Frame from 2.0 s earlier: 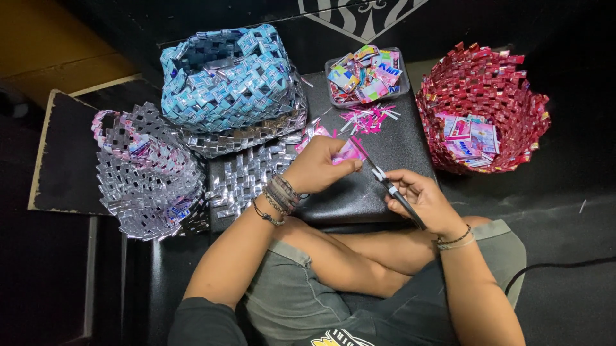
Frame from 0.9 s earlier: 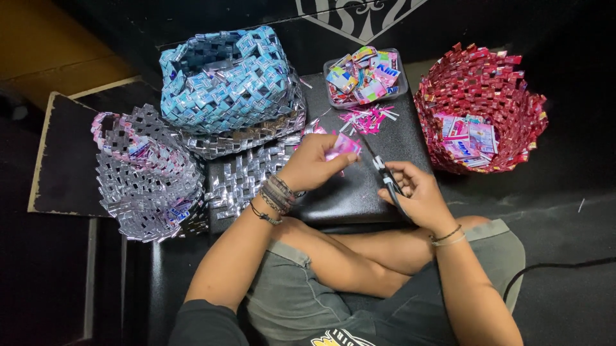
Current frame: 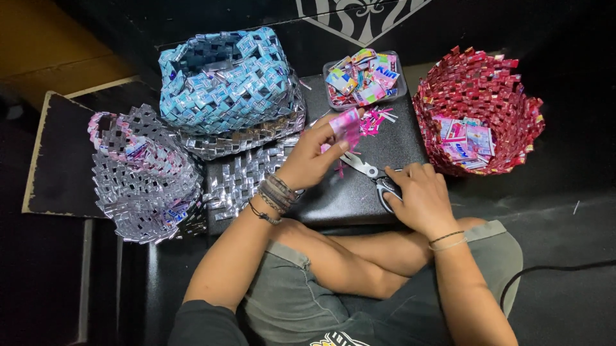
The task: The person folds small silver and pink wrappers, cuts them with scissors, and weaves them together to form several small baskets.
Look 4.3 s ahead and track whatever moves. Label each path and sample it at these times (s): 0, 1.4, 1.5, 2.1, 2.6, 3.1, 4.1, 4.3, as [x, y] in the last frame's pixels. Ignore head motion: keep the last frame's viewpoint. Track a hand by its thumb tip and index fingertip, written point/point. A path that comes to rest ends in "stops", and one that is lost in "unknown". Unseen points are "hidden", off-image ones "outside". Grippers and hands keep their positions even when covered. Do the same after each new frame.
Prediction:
pink wrapper with silver lining: [346, 127] [348, 142] [347, 143] [325, 148] [313, 146] [326, 135] [313, 144] [324, 150]
left hand: [350, 147]/[357, 121] [348, 172]/[365, 122] [328, 147]/[363, 118] [322, 138]/[344, 132] [312, 139]/[339, 138] [335, 144]/[352, 139] [320, 153]/[335, 162] [329, 160]/[338, 170]
right hand: [388, 199]/[388, 173] [352, 158]/[352, 156] [348, 159]/[349, 158] [325, 171]/[320, 172] [378, 187]/[377, 163] [383, 202]/[384, 170] [383, 194]/[378, 150] [381, 205]/[377, 164]

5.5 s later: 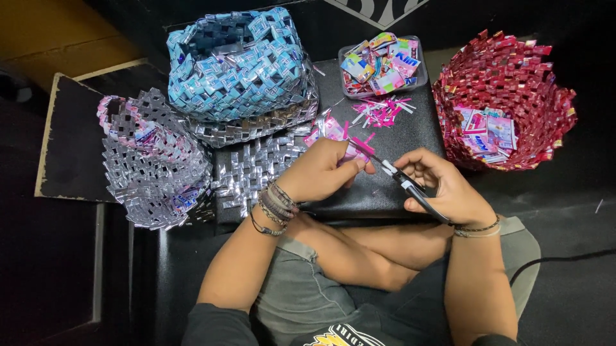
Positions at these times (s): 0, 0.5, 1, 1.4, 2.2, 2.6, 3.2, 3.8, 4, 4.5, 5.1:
black-handled scissors: [399, 177] [398, 176] [402, 180] [402, 181] [382, 166] stops
pink wrapper with silver lining: [357, 153] [358, 151] [363, 155] [361, 154] [341, 126] [348, 132] [361, 137] [365, 141] [371, 131] [372, 128] [381, 154]
left hand: [361, 164]/[349, 187] [361, 164]/[348, 187] [367, 170]/[353, 189] [363, 169]/[352, 187] [360, 157]/[365, 108] [339, 155]/[369, 107] [349, 149]/[380, 120] [356, 133]/[353, 131] [361, 128]/[359, 124] [364, 136]/[369, 137] [368, 152]/[372, 152]
right hand: [402, 207]/[397, 165] [401, 202]/[398, 167] [400, 200]/[396, 168] [397, 197]/[396, 167] [391, 166]/[389, 145] [388, 128]/[371, 122] [380, 143]/[362, 152] [350, 165]/[369, 147] [363, 142]/[383, 119] [378, 128]/[381, 117] [394, 144]/[387, 153]

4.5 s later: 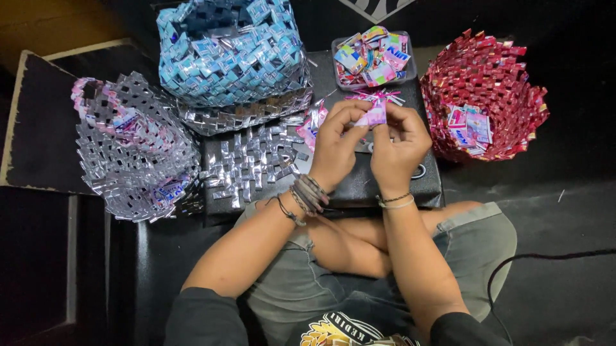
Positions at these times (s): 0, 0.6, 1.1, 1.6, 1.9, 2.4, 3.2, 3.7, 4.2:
pink wrapper with silver lining: [372, 116] [380, 143] [373, 143] [364, 155] [368, 132] [374, 127] [378, 137] [393, 129] [384, 127]
left hand: [365, 123]/[369, 125] [368, 140]/[371, 140] [368, 137]/[369, 148] [363, 131]/[360, 151] [352, 119]/[358, 120] [368, 120]/[373, 124] [372, 125]/[371, 136] [390, 152]/[380, 142] [384, 137]/[378, 143]
right hand: [378, 117]/[381, 105] [392, 133]/[385, 142] [376, 146]/[382, 120] [383, 147]/[372, 124] [373, 142]/[389, 106] [380, 140]/[398, 106] [396, 139]/[403, 107] [398, 135]/[411, 98] [384, 127]/[407, 92]

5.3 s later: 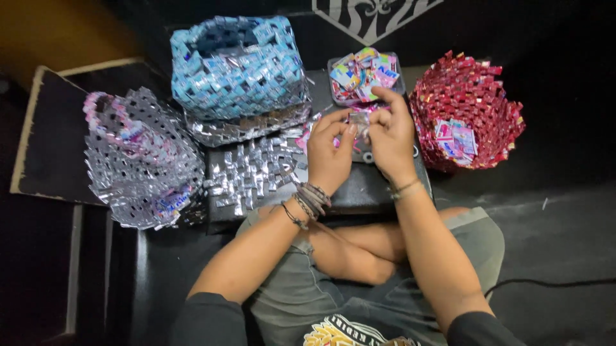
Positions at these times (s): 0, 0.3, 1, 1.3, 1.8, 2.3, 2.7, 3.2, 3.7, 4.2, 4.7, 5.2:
pink wrapper with silver lining: [361, 121] [355, 117] [366, 139] [363, 132] [358, 131] [363, 133] [365, 126] [362, 128] [359, 125] [352, 126] [361, 125] [359, 129]
left hand: [354, 127]/[354, 139] [350, 121]/[351, 133] [363, 131]/[360, 145] [362, 129]/[360, 142] [350, 123]/[349, 137] [362, 129]/[357, 136] [359, 122]/[358, 133] [356, 120]/[352, 130] [352, 119]/[347, 134] [342, 115]/[343, 131] [358, 124]/[351, 140] [354, 122]/[349, 139]
right hand: [375, 128]/[375, 90] [354, 133]/[366, 99] [374, 145]/[373, 108] [370, 143]/[375, 108] [367, 145]/[378, 107] [380, 132]/[392, 85] [370, 132]/[373, 97] [369, 129]/[379, 92] [372, 128]/[382, 88] [362, 138]/[368, 96] [379, 132]/[391, 86] [363, 139]/[385, 92]

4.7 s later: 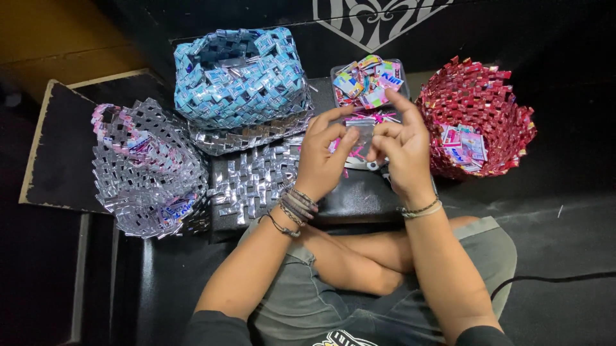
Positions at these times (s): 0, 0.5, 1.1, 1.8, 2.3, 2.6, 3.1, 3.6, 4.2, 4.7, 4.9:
pink wrapper with silver lining: [360, 133] [358, 136] [362, 132] [354, 137] [353, 145] [361, 142] [365, 141] [362, 143] [367, 142] [361, 149] [361, 154]
left hand: [356, 132]/[350, 148] [352, 129]/[348, 146] [361, 136]/[353, 149] [342, 127]/[350, 136] [353, 145]/[354, 148] [352, 142]/[355, 142] [346, 138]/[356, 143] [349, 140]/[348, 130] [356, 145]/[356, 138] [348, 143]/[355, 132] [352, 147]/[357, 136]
right hand: [379, 139]/[390, 93] [363, 146]/[384, 99] [370, 142]/[384, 100] [359, 144]/[359, 145] [356, 151]/[364, 157] [356, 150]/[369, 151] [359, 142]/[361, 127] [367, 143]/[365, 133] [362, 146]/[363, 131] [367, 147]/[368, 132] [376, 148]/[371, 137]

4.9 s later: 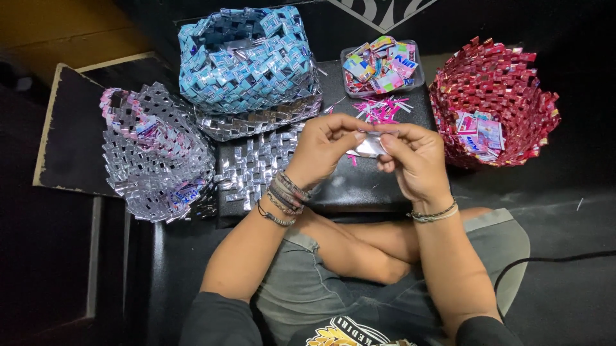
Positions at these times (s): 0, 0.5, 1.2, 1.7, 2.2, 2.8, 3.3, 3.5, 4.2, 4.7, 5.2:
pink wrapper with silver lining: [371, 143] [374, 138] [390, 147] [393, 146] [395, 142] [390, 147] [390, 145] [389, 146] [392, 141] stops
left hand: [361, 135]/[367, 124] [367, 137]/[366, 124] [386, 142]/[392, 134] [392, 144]/[393, 132] [387, 147]/[389, 134] [388, 143]/[390, 142] [387, 150]/[387, 145] [386, 150]/[386, 146] [380, 139]/[380, 137] [384, 141]/[387, 143] [387, 137]/[388, 137]
right hand: [386, 136]/[382, 125] [383, 128]/[375, 119] [404, 139]/[395, 130] [403, 144]/[397, 141] [419, 141]/[398, 127] [395, 141]/[395, 138] [392, 142]/[391, 138] [395, 140]/[394, 138] [409, 131]/[403, 136] [398, 136]/[395, 141] [402, 133]/[400, 140]

